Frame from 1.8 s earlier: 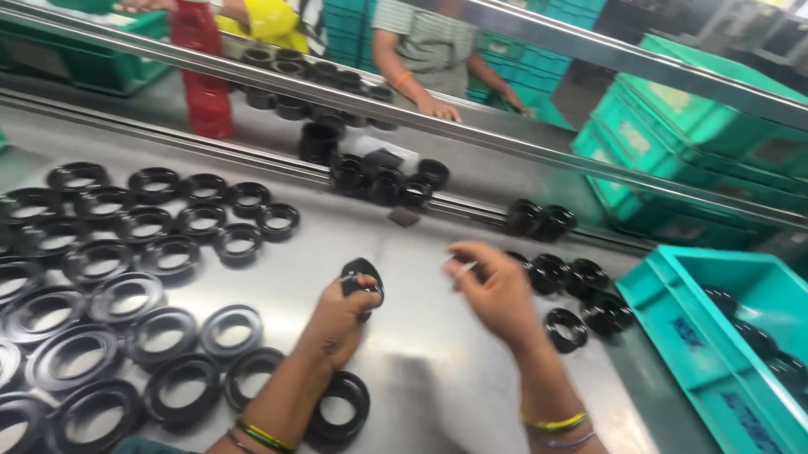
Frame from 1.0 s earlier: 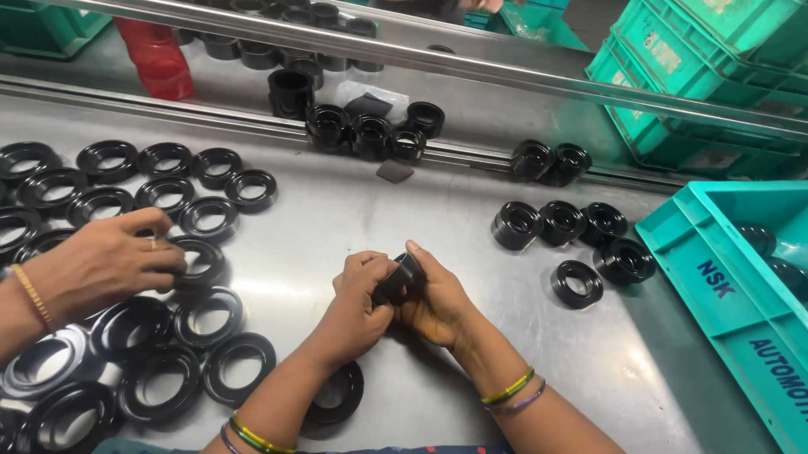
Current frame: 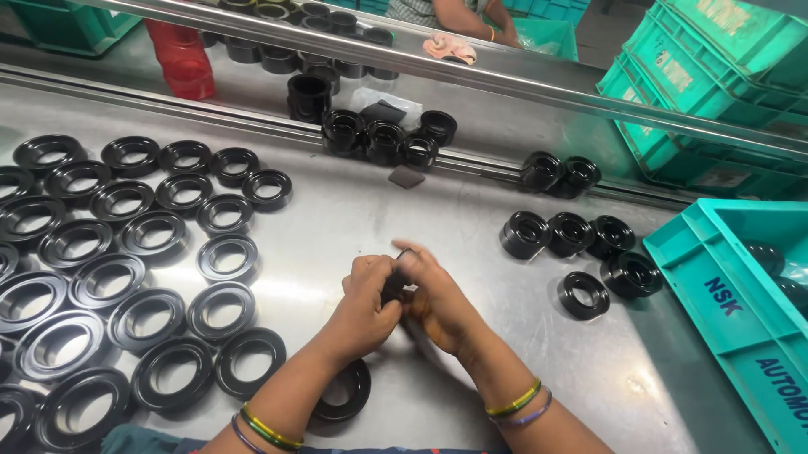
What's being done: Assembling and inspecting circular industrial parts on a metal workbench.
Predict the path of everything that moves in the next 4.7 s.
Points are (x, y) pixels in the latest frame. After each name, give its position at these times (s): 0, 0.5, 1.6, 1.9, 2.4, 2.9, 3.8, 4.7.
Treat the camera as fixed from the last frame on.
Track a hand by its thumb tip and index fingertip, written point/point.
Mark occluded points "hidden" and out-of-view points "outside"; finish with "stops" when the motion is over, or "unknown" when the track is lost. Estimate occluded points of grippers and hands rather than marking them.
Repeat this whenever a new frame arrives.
black metal ring: (399, 277) (390, 269) (368, 270) (353, 285) (389, 290) (582, 284) (596, 274) (596, 274)
black metal ring: (229, 259) (229, 259) (229, 259) (229, 259) (229, 259) (229, 259) hidden (414, 278)
left hand: (393, 307)/(406, 267) (387, 298)/(399, 277) (337, 252)/(355, 262) (315, 253)/(352, 251) (334, 237)/(396, 260) (358, 234)/(375, 236) (448, 241)/(425, 222) (403, 309)/(416, 271)
right hand: (409, 257)/(393, 246) (417, 251)/(394, 268) (382, 286)/(379, 266) (375, 296)/(374, 276) (392, 335)/(385, 312) (574, 305)/(582, 289) (425, 275)/(436, 238) (432, 246)/(397, 258)

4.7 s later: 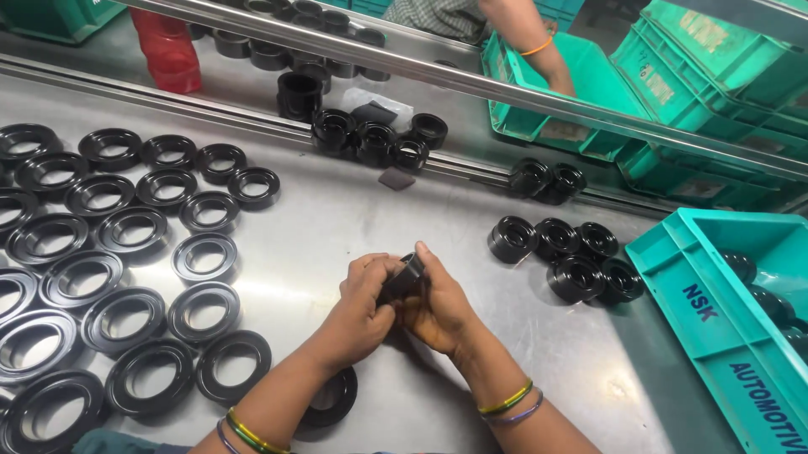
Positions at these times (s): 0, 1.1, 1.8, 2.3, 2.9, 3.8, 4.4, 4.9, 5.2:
black metal ring: (403, 277) (394, 284) (391, 277) (363, 279) (498, 289) (536, 281) stops
black metal ring: (206, 259) (206, 259) (206, 259) (206, 259) (296, 242) (417, 281) (421, 274) (403, 281) (407, 276)
left hand: (389, 309)/(404, 271) (386, 311)/(403, 282) (369, 256)/(391, 276) (330, 248)/(385, 252) (325, 263)/(293, 234) (390, 305)/(404, 272) stops
right hand: (421, 246)/(385, 257) (410, 261)/(395, 249) (386, 279)/(383, 275) (379, 288)/(377, 267) (490, 284)/(502, 270) (418, 263)/(398, 259) (397, 283)/(402, 247) (420, 253)/(389, 260) (420, 259)/(395, 254)

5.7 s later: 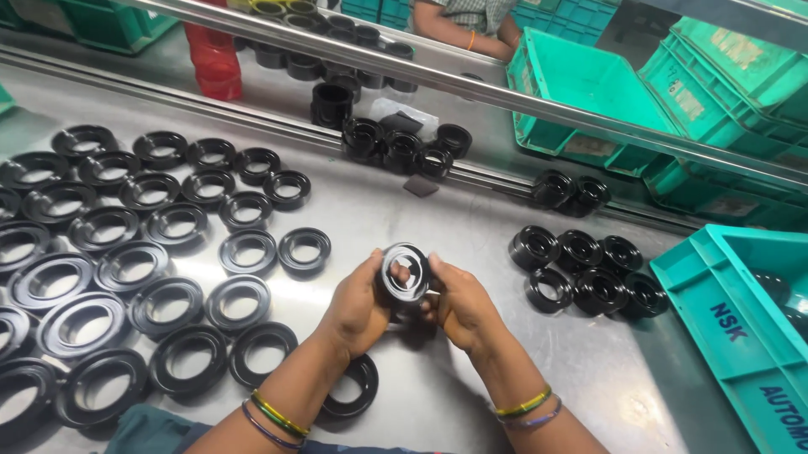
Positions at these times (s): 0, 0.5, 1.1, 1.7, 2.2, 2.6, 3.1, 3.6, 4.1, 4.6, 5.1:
black metal ring: (405, 272) (372, 267) (530, 285) (552, 288) (568, 290) stops
black metal ring: (304, 250) (304, 250) (303, 243) (388, 249) (428, 276) (436, 286) (436, 282) (440, 281) (439, 280) (424, 277) (398, 281)
left hand: (374, 250)/(397, 268) (317, 237)/(381, 234) (374, 245)/(351, 224) (406, 268)/(398, 253) (423, 297)/(421, 275) (424, 314)/(434, 277) (421, 314)/(436, 278) (426, 311)/(440, 277) (432, 305)/(439, 285) (388, 254)/(413, 275) (360, 253)/(408, 250)
right hand: (429, 269)/(415, 273) (387, 289)/(378, 266) (510, 306)/(514, 277) (472, 265)/(478, 243) (420, 290)/(430, 253) (455, 262)/(416, 278) (461, 267)/(440, 279) (461, 261)/(423, 272) (429, 284)/(431, 259) (453, 264)/(434, 277) (419, 298)/(421, 285)

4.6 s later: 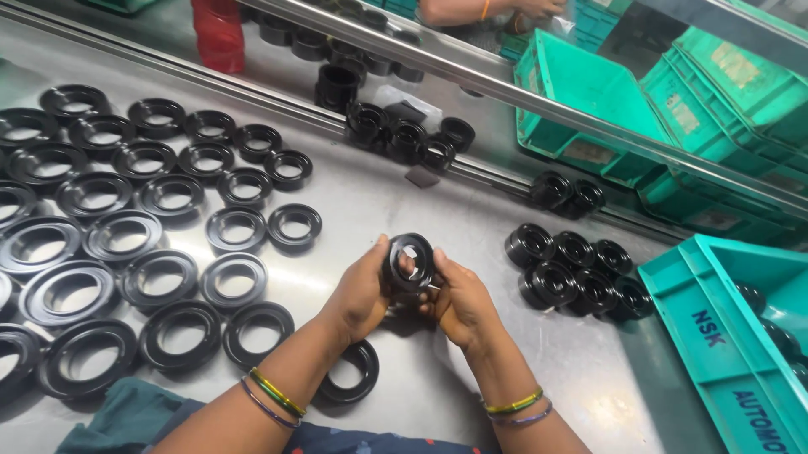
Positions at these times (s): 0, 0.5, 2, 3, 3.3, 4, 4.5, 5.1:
black metal ring: (409, 262) (383, 264) (497, 236) stops
black metal ring: (294, 226) (294, 226) (354, 231) (428, 276) (418, 282) (429, 270) (420, 277) (431, 267)
left hand: (374, 235)/(398, 258) (346, 234)/(395, 234) (355, 234)/(361, 242) (428, 292)/(430, 274) (399, 251)/(415, 282) (408, 300)/(424, 275) (409, 300)/(426, 267) (412, 297)/(428, 269)
right hand: (439, 251)/(420, 263) (403, 281)/(406, 268) (426, 272)/(424, 259) (449, 250)/(427, 267) (437, 260)/(409, 257) (419, 271)/(421, 242) (433, 260)/(418, 244) (412, 279)/(419, 242)

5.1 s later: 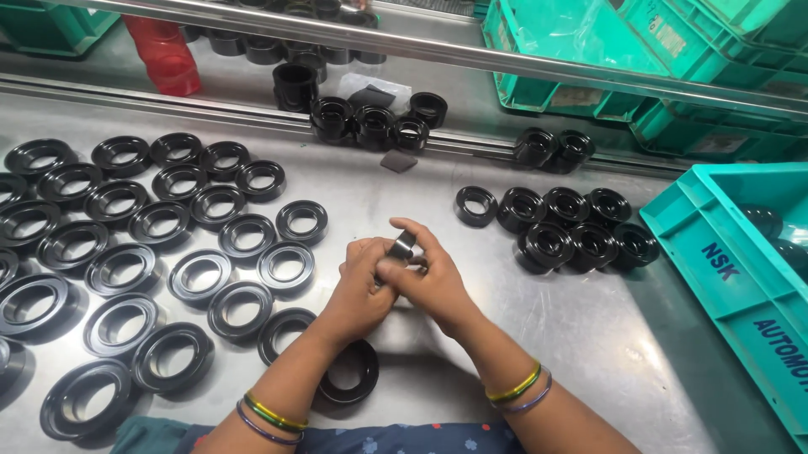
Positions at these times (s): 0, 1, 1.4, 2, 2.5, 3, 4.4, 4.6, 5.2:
black metal ring: (404, 250) (355, 248) (398, 222) (470, 198) stops
black metal ring: (302, 222) (302, 222) (302, 222) (327, 210) (363, 239) (380, 246) stops
left hand: (392, 284)/(404, 253) (314, 226)/(363, 219) (324, 214)/(349, 207) (341, 223)/(337, 218) (366, 262)/(373, 237) (377, 276)/(382, 240) (375, 281)/(391, 255) (376, 279)/(390, 248) (380, 279)/(393, 248)
right hand: (384, 267)/(390, 226) (383, 263)/(380, 252) (395, 246)/(386, 227) (402, 236)/(406, 214) (383, 245)/(385, 223) (368, 261)/(382, 215) (406, 218)/(384, 254) (408, 217)/(387, 249) (399, 223)/(365, 231)

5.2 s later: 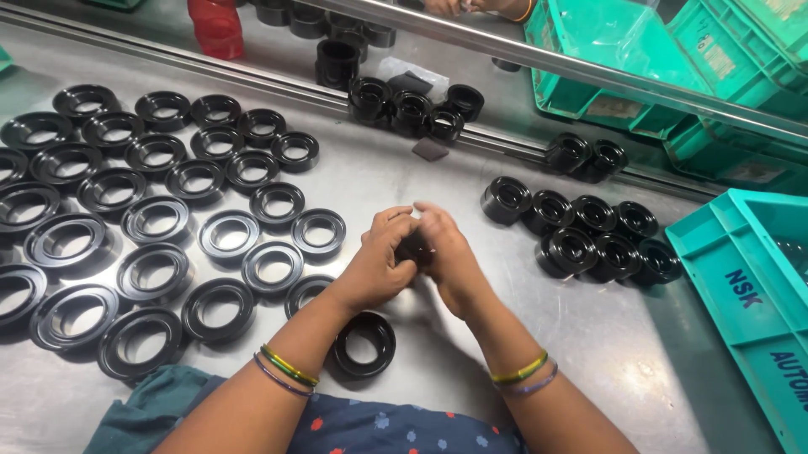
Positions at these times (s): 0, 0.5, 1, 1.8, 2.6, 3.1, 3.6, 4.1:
black metal ring: (417, 240) (418, 236) (393, 221) (411, 234) (512, 234) stops
black metal ring: (318, 232) (318, 232) (318, 232) (318, 232) (342, 175) (394, 172) (423, 202) (436, 206)
left hand: (411, 266)/(427, 237) (407, 262)/(423, 235) (362, 203)/(387, 217) (387, 204)/(405, 216) (353, 161)/(353, 174) (392, 204)/(394, 184) (420, 227)/(429, 199) (423, 230)/(438, 206)
right hand: (438, 213)/(402, 218) (439, 213)/(404, 219) (424, 229)/(405, 234) (404, 271)/(399, 234) (419, 207)/(417, 200) (437, 198)/(433, 189) (438, 193)/(430, 184) (458, 188)/(424, 198)

